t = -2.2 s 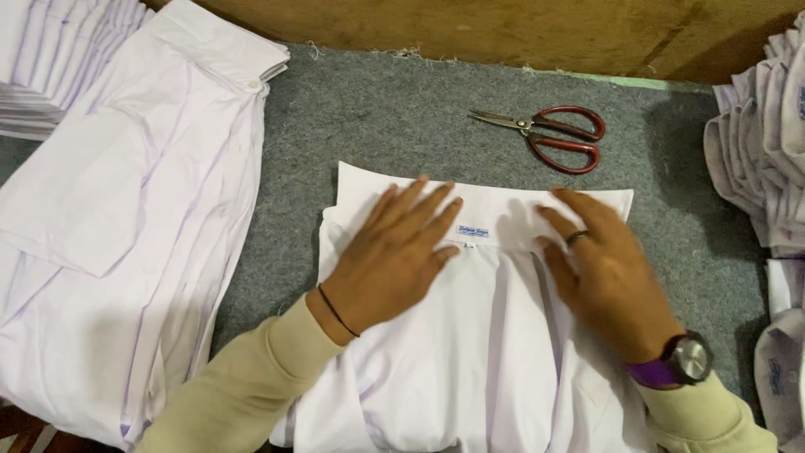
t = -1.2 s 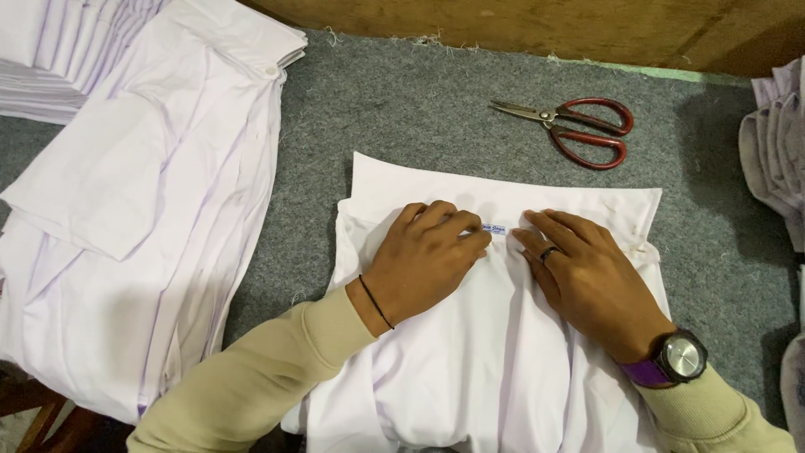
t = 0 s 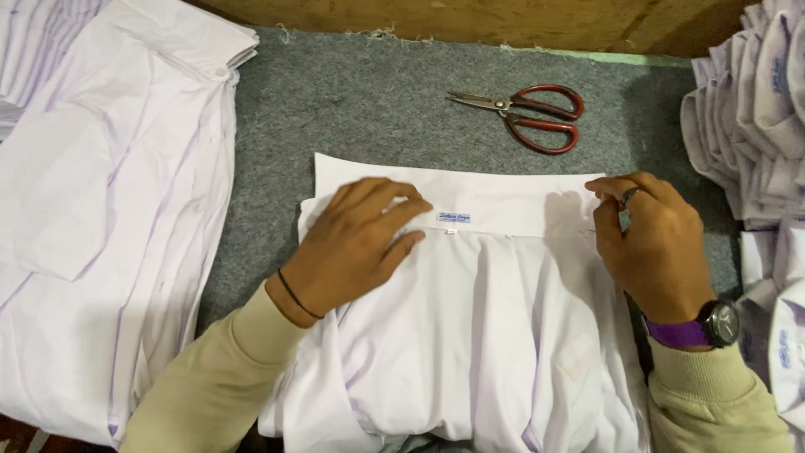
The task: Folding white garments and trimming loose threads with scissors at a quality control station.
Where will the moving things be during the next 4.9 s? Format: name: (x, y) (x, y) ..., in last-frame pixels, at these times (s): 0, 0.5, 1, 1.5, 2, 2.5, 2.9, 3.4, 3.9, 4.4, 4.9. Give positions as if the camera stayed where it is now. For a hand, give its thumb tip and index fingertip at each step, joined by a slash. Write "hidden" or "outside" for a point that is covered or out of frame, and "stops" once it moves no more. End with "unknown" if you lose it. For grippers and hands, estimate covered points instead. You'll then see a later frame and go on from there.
left hand: (419, 233)/(427, 208) (326, 167)/(316, 159) (333, 176)/(333, 181) (321, 201)/(332, 197) (337, 177)/(347, 183) (337, 196)/(326, 121) (328, 194)/(335, 186) (355, 194)/(378, 190) (376, 211)/(388, 218) (355, 224)/(378, 227) (351, 229)/(386, 214)
right hand: (610, 203)/(589, 186) (593, 190)/(607, 189) (604, 187)/(614, 205) (611, 191)/(593, 189) (577, 205)/(582, 167) (573, 207)/(601, 166) (585, 206)/(597, 212) (555, 231)/(570, 220) (555, 235)/(544, 225) (562, 229)/(547, 219) (594, 231)/(555, 202)

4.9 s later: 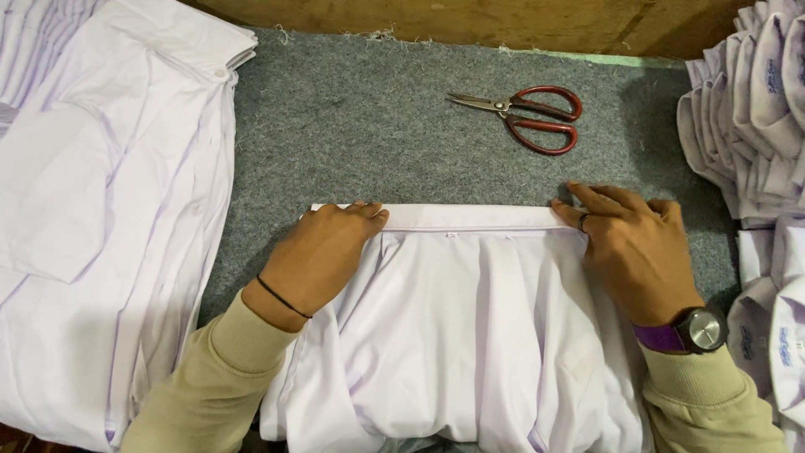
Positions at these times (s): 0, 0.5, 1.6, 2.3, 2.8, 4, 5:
white collared shirt with blue label: (453, 313) (450, 311) (450, 316) (453, 314) (449, 319) (450, 352) (464, 336)
left hand: (350, 233)/(385, 217) (359, 224)/(386, 199) (459, 249)/(460, 204) (300, 173)/(312, 184) (331, 244)/(356, 192) (356, 253)/(357, 243) (344, 207)/(356, 195)
right hand: (591, 235)/(553, 206) (636, 216)/(602, 168) (467, 240)/(462, 195) (493, 228)/(490, 192) (452, 216)/(447, 136) (491, 259)/(493, 242) (495, 232)/(515, 204)

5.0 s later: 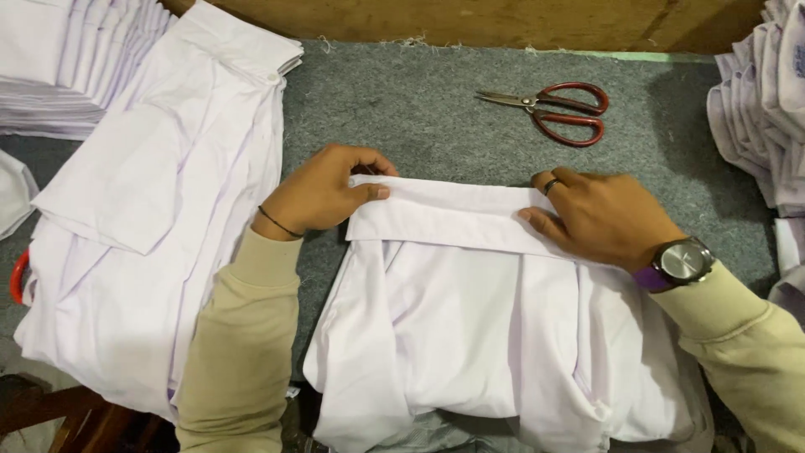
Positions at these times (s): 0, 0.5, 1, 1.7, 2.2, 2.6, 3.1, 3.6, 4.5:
white collared shirt with blue label: (497, 312) (482, 309) (488, 306) (477, 295) (479, 295) (478, 295) (476, 291) (478, 294) (480, 296)
red-handled scissors: (546, 108) (544, 108) (563, 82) (460, 185) (465, 179) (520, 120) (484, 178) (493, 154) (494, 153)
left hand: (385, 190)/(396, 181) (314, 147)/(350, 131) (356, 194)/(360, 184) (388, 204)/(391, 189) (392, 202)/(394, 190) (390, 197)/(388, 187) (389, 188)/(388, 181) (364, 172)/(378, 170) (372, 171)/(369, 168)
right hand: (526, 215)/(545, 191) (544, 119)/(544, 92) (572, 103)/(570, 61) (455, 200)/(453, 169) (464, 186)/(462, 165) (511, 138)/(522, 99) (480, 198)/(478, 153) (484, 168)/(490, 130) (482, 171)/(490, 130)

